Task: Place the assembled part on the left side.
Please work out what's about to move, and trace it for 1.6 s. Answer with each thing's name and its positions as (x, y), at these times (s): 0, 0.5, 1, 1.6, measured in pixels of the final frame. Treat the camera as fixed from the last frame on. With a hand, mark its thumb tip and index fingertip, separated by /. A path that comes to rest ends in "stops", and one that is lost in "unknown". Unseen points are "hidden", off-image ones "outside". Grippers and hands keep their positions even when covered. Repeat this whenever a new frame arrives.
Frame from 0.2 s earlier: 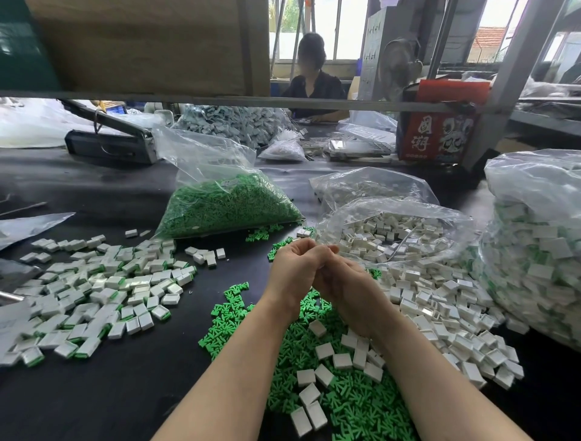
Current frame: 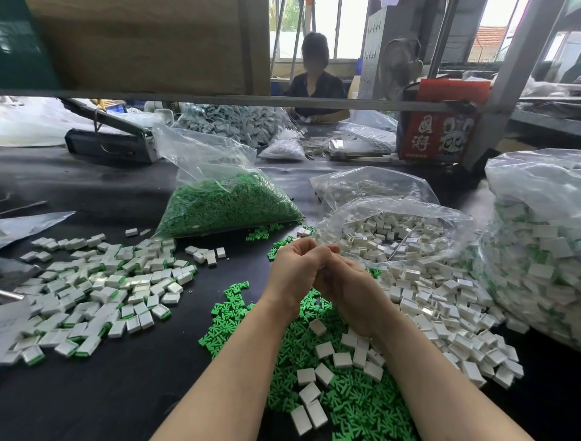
small white and green plastic part: hidden (327, 244) (302, 241) hidden
left hand: (328, 255)/(327, 259) (329, 249)/(336, 245) (308, 241)/(304, 239) (186, 273)/(189, 266)
right hand: (321, 250)/(302, 259) (331, 245)/(315, 258) (332, 245)/(328, 264) (349, 252)/(349, 263)

